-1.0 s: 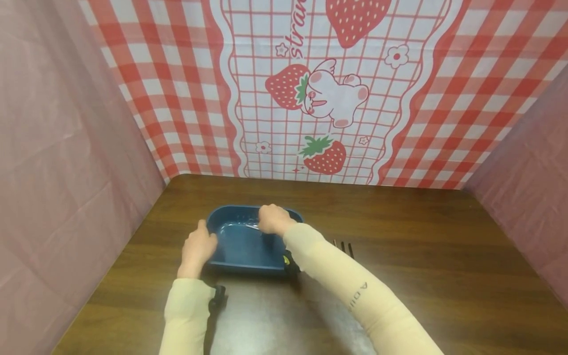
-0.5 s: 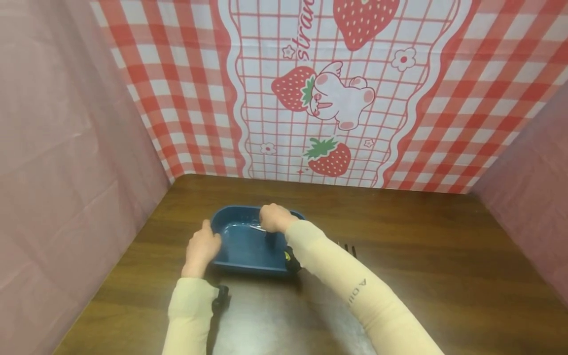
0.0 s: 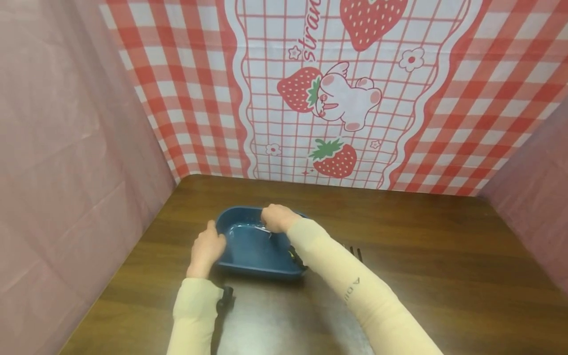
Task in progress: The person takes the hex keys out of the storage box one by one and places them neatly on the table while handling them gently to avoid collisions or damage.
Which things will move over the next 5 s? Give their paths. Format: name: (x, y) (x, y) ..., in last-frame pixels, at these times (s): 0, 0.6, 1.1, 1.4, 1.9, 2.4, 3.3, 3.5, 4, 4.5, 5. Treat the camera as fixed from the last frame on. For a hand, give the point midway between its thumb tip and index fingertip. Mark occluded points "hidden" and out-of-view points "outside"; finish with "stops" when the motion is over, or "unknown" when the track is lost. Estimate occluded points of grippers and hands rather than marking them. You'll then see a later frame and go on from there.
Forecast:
small silver hex key: (264, 230) (257, 229) (259, 235) (258, 232) (266, 225) (295, 213) (361, 237) (369, 246) (372, 266) stops
right hand: (272, 226) (268, 229) (268, 232) (270, 231) (277, 224) (303, 213) (365, 235) (373, 244) (376, 261) stops

